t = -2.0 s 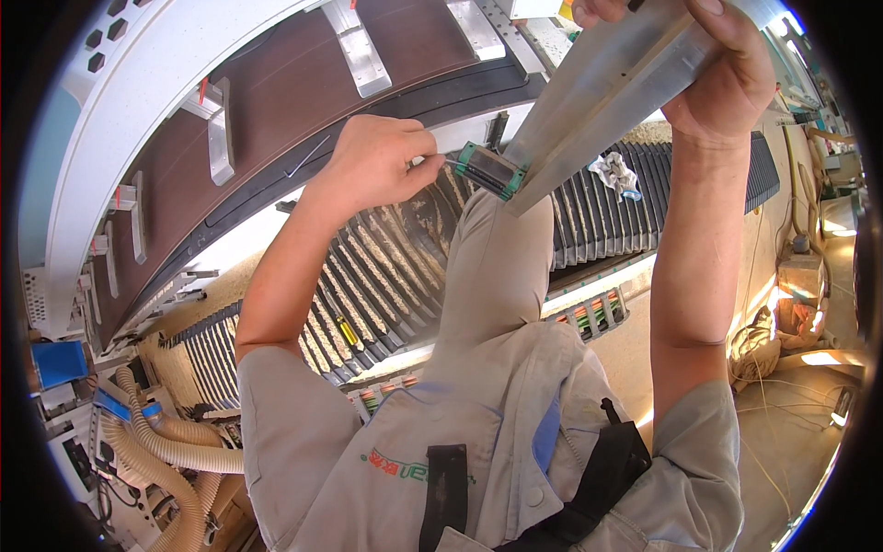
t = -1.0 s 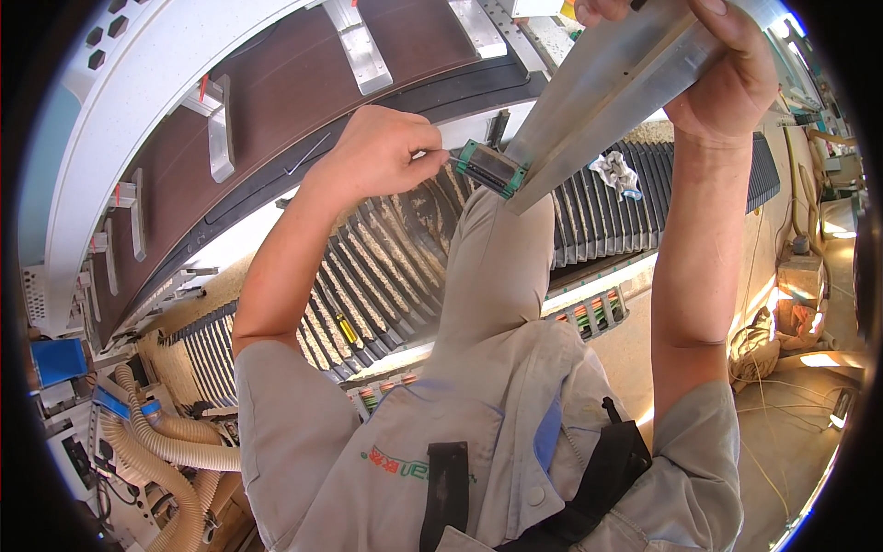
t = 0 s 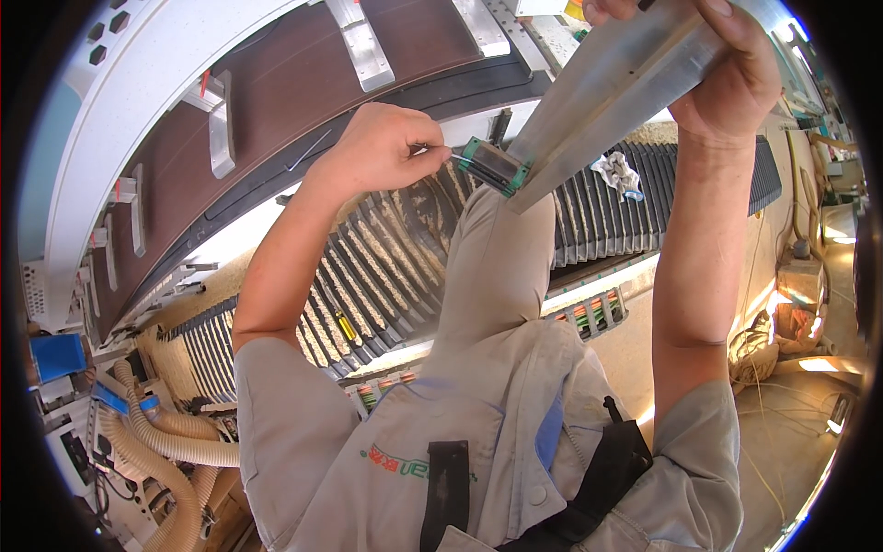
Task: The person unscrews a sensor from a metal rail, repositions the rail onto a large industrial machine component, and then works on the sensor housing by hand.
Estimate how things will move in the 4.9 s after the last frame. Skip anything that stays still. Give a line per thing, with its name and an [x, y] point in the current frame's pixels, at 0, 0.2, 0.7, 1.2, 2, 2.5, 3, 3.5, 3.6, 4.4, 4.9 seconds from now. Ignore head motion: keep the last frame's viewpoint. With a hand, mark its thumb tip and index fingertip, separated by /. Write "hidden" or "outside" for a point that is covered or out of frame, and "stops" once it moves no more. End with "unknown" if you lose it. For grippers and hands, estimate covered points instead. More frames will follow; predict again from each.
small silver hex key: [450, 153] [446, 148] [436, 149] [447, 153] [452, 156] [444, 154] [459, 158] [450, 159] [452, 158] [480, 180] [455, 166]
left hand: [441, 152]/[430, 151] [437, 146]/[426, 146] [429, 145]/[419, 145] [436, 149]/[424, 149] [440, 150]/[426, 147] [433, 148]/[420, 146] [447, 150]/[434, 149] [436, 150]/[425, 148] [437, 149]/[426, 147] [467, 176]/[448, 177] [449, 166]/[427, 169]
right hand: [743, 4]/outside outside outside outside outside outside outside [737, 1]/outside outside stops

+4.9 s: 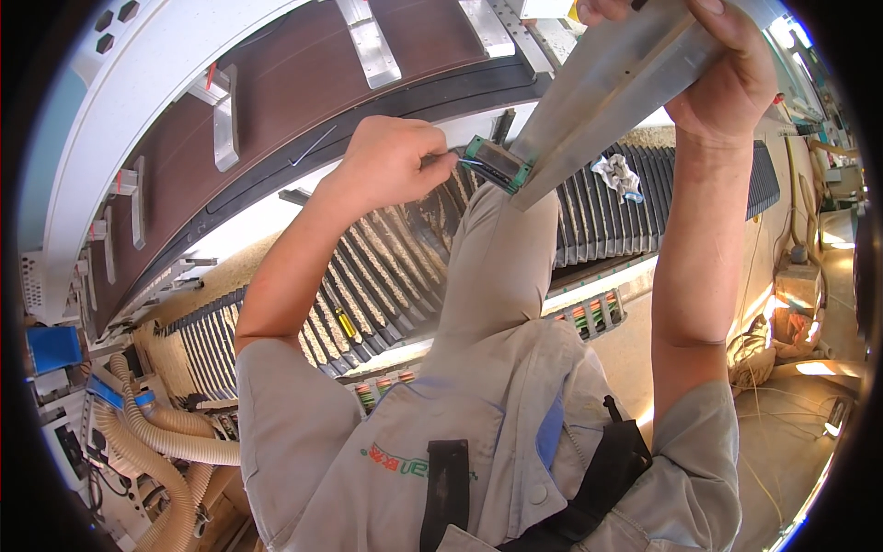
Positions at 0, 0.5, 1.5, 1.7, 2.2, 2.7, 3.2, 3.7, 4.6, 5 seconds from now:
small silver hex key: [462, 161] [480, 172] [483, 170] [487, 170] [486, 171] [485, 172] [475, 164] [473, 165] [450, 153] [457, 152]
left hand: [456, 161]/[434, 163] [464, 169]/[448, 169] [472, 167]/[449, 168] [472, 167]/[454, 168] [471, 166]/[453, 167] [469, 168]/[453, 168] [465, 161]/[445, 163] [462, 162]/[441, 163] [439, 149]/[423, 150] [444, 148]/[428, 148]

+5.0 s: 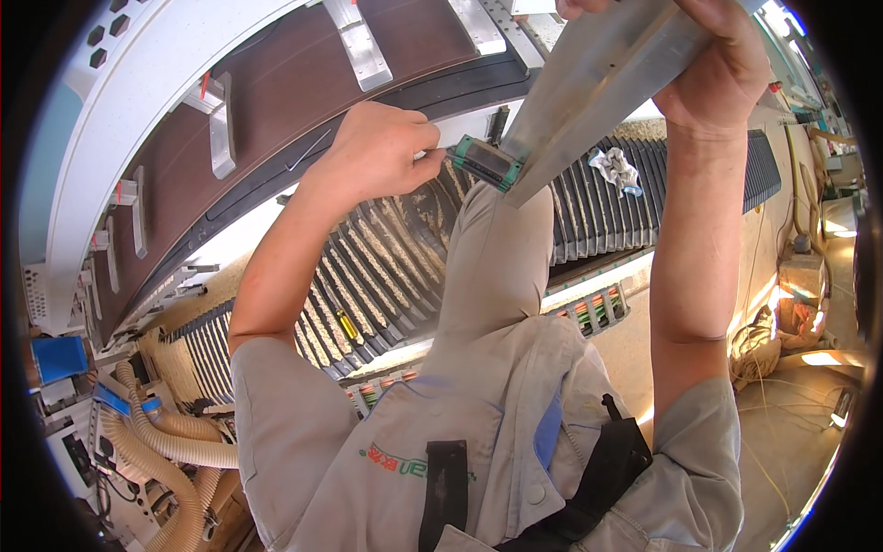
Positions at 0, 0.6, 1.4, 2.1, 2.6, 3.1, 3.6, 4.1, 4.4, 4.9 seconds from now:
small silver hex key: [447, 153] [442, 151] [451, 149] [452, 149] [468, 167] [458, 158] stops
left hand: [434, 149]/[418, 150] [432, 146]/[414, 147] [437, 143]/[415, 141] [436, 142]/[418, 139] [455, 167]/[435, 169] [444, 159]/[425, 162] [443, 158]/[424, 161] [438, 157]/[423, 160] [441, 157]/[425, 159] [446, 158]/[430, 160]

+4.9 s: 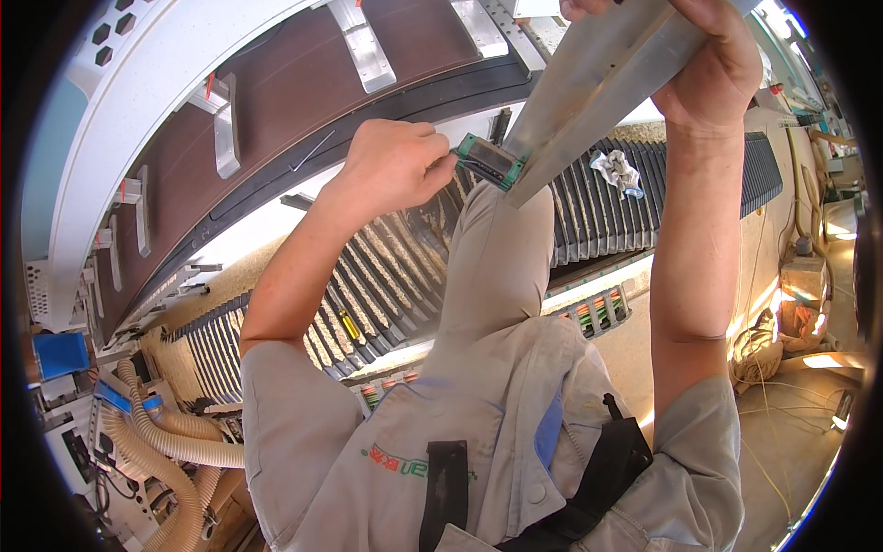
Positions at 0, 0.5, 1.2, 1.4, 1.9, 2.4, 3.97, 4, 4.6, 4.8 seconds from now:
small silver hex key: [462, 160] [464, 161] [466, 163] [461, 162] [462, 161] [465, 162] [463, 162] [463, 162] [463, 164] [436, 158]

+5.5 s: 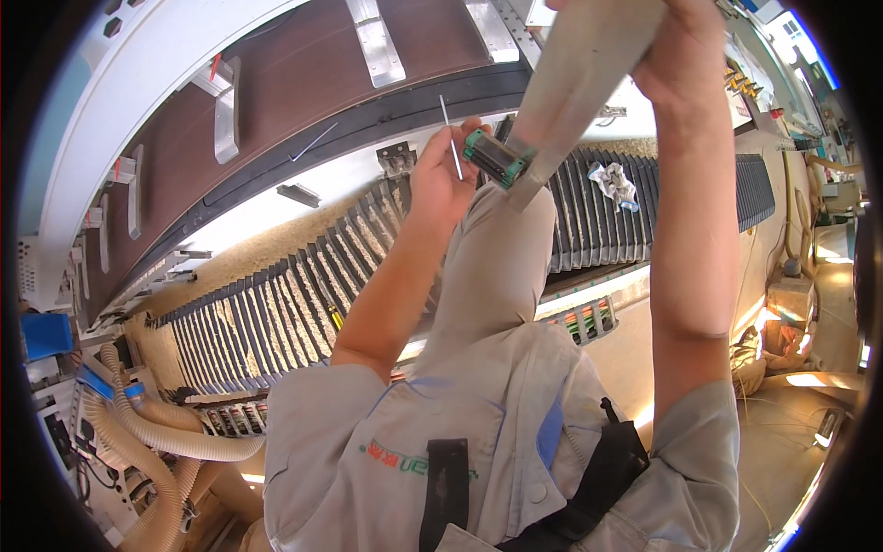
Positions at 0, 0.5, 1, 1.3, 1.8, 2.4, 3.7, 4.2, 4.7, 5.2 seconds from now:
aluminum rail with green slider blocks: [586, 62] [507, 47] [501, 43] [514, 41] [584, 17] [780, 244] [643, 184] [497, 156] [417, 186] [381, 174]
small silver hex key: [451, 138] [464, 140] [468, 142] [475, 140] [449, 156] [562, 107] [587, 79] [587, 79] hidden hidden
left hand: [444, 129]/[461, 130] [460, 131]/[473, 133] [468, 130]/[477, 131] [472, 132]/[482, 133] [448, 144]/[457, 149] [556, 109]/[551, 107] [446, 192]/[447, 140] [331, 204]/[349, 159] [305, 212]/[316, 192] [274, 210]/[286, 196]
right hand: outside outside outside outside outside [807, 217]/[789, 189] [712, 176]/[700, 158] [655, 113]/[622, 114] [571, 127]/[546, 137] [520, 120]/[495, 135]

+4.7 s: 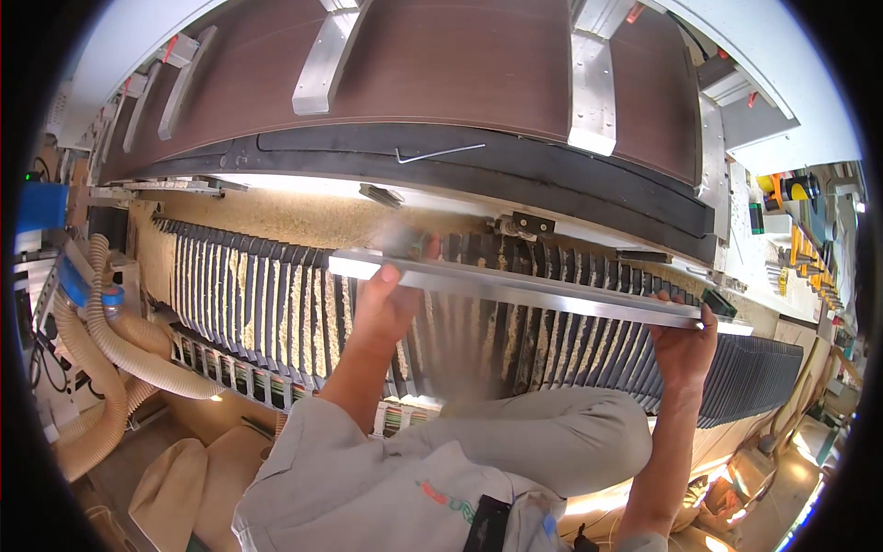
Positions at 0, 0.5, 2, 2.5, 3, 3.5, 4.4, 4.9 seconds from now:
aluminum rail with green slider blocks: [538, 294] [504, 255] [501, 236] [504, 236] [530, 242] [549, 254] [554, 258] [560, 262]
left hand: [385, 265]/[405, 222] [339, 226]/[361, 198] [322, 201]/[347, 186] [321, 201]/[346, 187] [298, 204]/[326, 184] [308, 203]/[335, 190] [309, 201]/[335, 189] [306, 198]/[335, 182]
right hand: [707, 304]/[679, 296] [673, 272]/[641, 271] [664, 263]/[633, 255] [663, 262]/[634, 254] [648, 255]/[621, 252] [639, 260]/[614, 261] [635, 256]/[611, 257] [631, 263]/[611, 254]

